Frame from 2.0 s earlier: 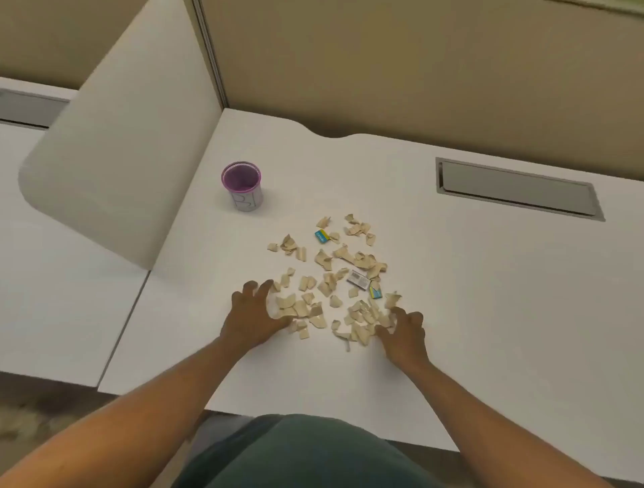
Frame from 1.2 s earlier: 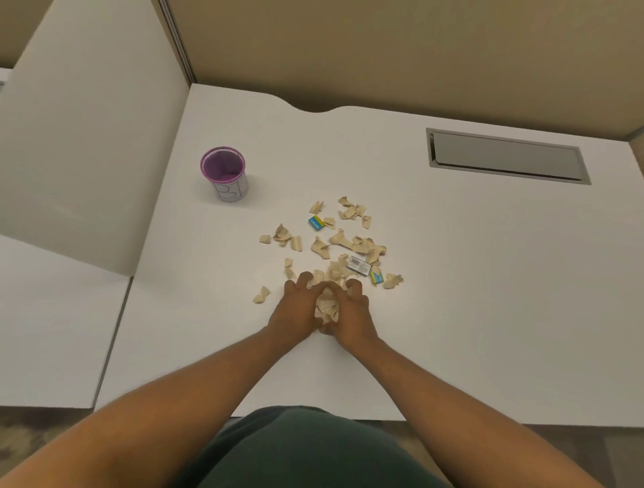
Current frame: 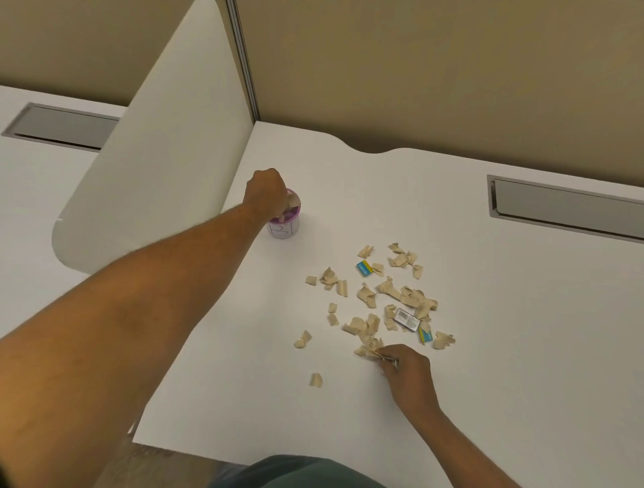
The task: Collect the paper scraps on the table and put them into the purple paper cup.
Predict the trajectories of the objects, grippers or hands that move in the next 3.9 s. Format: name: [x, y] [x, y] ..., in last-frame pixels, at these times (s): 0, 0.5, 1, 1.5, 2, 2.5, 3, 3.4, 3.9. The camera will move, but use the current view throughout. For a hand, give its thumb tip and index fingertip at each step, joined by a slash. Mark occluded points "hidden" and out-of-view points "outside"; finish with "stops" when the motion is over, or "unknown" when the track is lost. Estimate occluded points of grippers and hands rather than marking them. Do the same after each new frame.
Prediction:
beige paper scraps: [380, 312] [380, 312] [380, 312] [380, 312] [380, 312] [356, 318] [354, 312] [349, 324] [286, 203]
left hand: [287, 202]/[278, 195] [282, 212]/[290, 205] [300, 310]/[295, 279] [293, 313]/[294, 291] [309, 338]/[290, 306] [348, 350]/[337, 303] [342, 324]/[340, 289] [319, 322]/[325, 325] [283, 204]/[276, 215]
right hand: [386, 362]/[380, 353] [383, 357]/[381, 347] [315, 232]/[308, 225] [278, 215]/[278, 209] [371, 235]/[369, 227] [359, 313]/[359, 297] [364, 339]/[352, 310] [367, 331]/[357, 325] [372, 331]/[357, 326]

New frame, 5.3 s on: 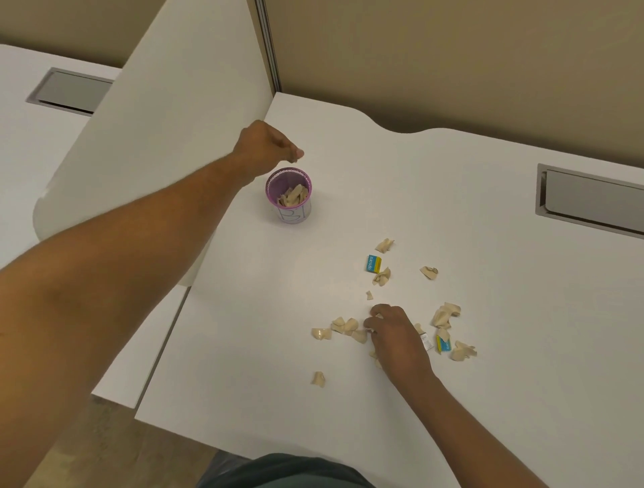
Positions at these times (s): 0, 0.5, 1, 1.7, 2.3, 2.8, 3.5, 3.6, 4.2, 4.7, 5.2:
blue and yellow wrapper: [373, 264] [373, 264] [373, 264] [373, 264] [372, 277] [356, 296] stops
beige paper scraps: [293, 195] [293, 195] [281, 196] [292, 188] [292, 188] [292, 188] [373, 333] [371, 341] [367, 331] [298, 207] [304, 186]
left hand: [299, 157]/[295, 157] [288, 202]/[291, 208] [300, 299]/[302, 266] [300, 303]/[300, 266] [327, 330]/[320, 304] [319, 376]/[298, 319] [366, 386]/[360, 314] [366, 388]/[365, 322] [353, 338]/[354, 334] [292, 228]/[294, 219] [295, 189]/[288, 187]
right hand: [383, 338]/[368, 329] [378, 322]/[366, 317] [289, 194]/[284, 191] [299, 161]/[299, 156] [384, 283]/[386, 268] [453, 334]/[476, 312] [376, 346]/[391, 296] [370, 360]/[376, 307] [391, 338]/[379, 334] [387, 328]/[381, 329] [394, 323]/[388, 318]

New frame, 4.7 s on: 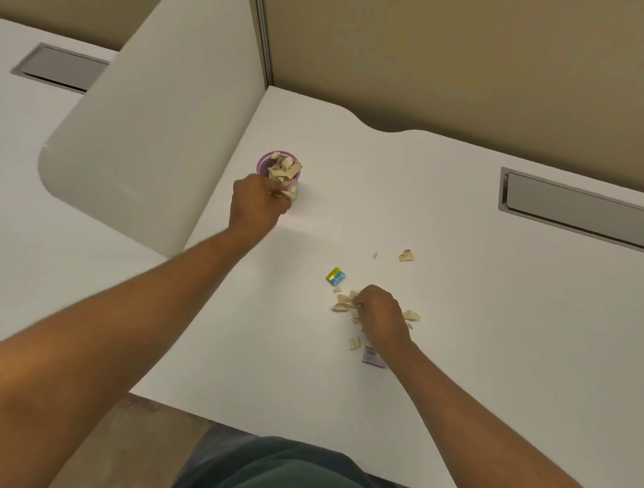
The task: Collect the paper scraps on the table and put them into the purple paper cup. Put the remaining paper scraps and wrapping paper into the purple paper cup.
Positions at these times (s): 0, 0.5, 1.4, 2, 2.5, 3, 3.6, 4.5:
blue and yellow wrapper: hidden hidden [395, 326] [395, 326] hidden hidden [340, 300] hidden
beige paper scraps: [287, 188] [293, 171] [269, 169] [278, 173] [278, 173] [351, 309] [344, 287] [273, 174]
left hand: [281, 204]/[283, 196] [285, 171]/[278, 169] [293, 298]/[295, 265] [302, 330]/[294, 267] [300, 342]/[291, 266] stops
right hand: [365, 305]/[359, 307] [372, 298]/[366, 293] [279, 176]/[279, 176] [375, 285]/[384, 258] [326, 318]/[344, 288] [355, 328]/[345, 306] [345, 289]/[331, 282] [283, 178]/[273, 179]

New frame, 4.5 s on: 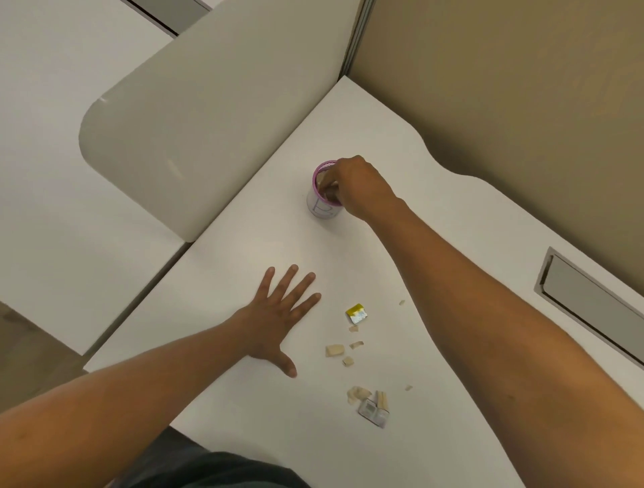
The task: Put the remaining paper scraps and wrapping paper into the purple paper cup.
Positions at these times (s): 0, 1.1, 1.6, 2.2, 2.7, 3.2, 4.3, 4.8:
white barcode wrapper: [373, 413] [350, 372] [350, 367] [351, 362] [347, 196] hidden [327, 192] [327, 192]
beige paper scraps: [326, 184] [332, 189] [338, 368] [351, 365] [338, 187] [323, 185] [330, 175] [330, 175]
left hand: [299, 370]/[313, 288] [300, 374]/[316, 287] [300, 373]/[314, 287] [298, 372]/[314, 287] [298, 371]/[313, 287] [298, 370]/[312, 287] [299, 374]/[314, 289] [344, 356]/[338, 303]
right hand: [338, 193]/[326, 190] [348, 390]/[358, 351] [353, 378]/[333, 360] [346, 374]/[340, 352] [335, 209]/[341, 184] [331, 196]/[320, 189] [435, 306]/[446, 291] [373, 355]/[379, 327]

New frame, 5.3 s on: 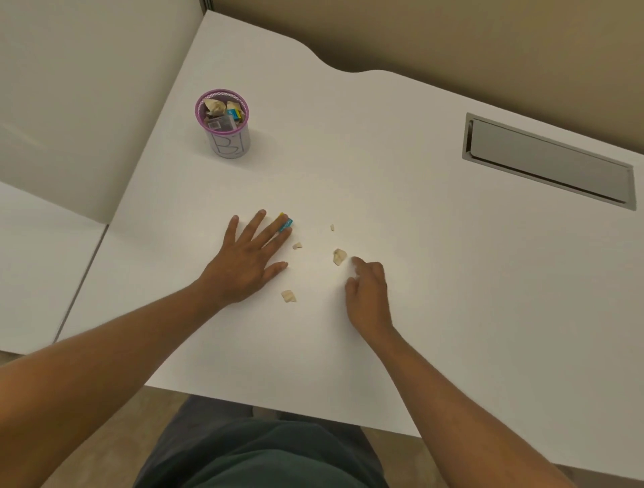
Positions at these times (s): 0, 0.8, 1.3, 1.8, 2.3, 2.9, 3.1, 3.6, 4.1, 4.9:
blue and yellow wrapper: [284, 222] [284, 222] [284, 222] [284, 222] [284, 222] [284, 222] [284, 222] [284, 222] [284, 222] [264, 180]
left hand: [283, 262]/[284, 229] [305, 287]/[297, 248] [302, 259]/[303, 235] [281, 274]/[270, 249] [296, 301]/[273, 248] [295, 315]/[273, 244] stops
right hand: [357, 281]/[352, 259] [325, 272]/[318, 241] [318, 268]/[321, 248] [298, 258]/[302, 230] [315, 256]/[308, 255] [230, 101]/[223, 98] [233, 113]/[226, 108] [297, 271]/[294, 264] [296, 278]/[294, 282] [265, 189]/[262, 187]

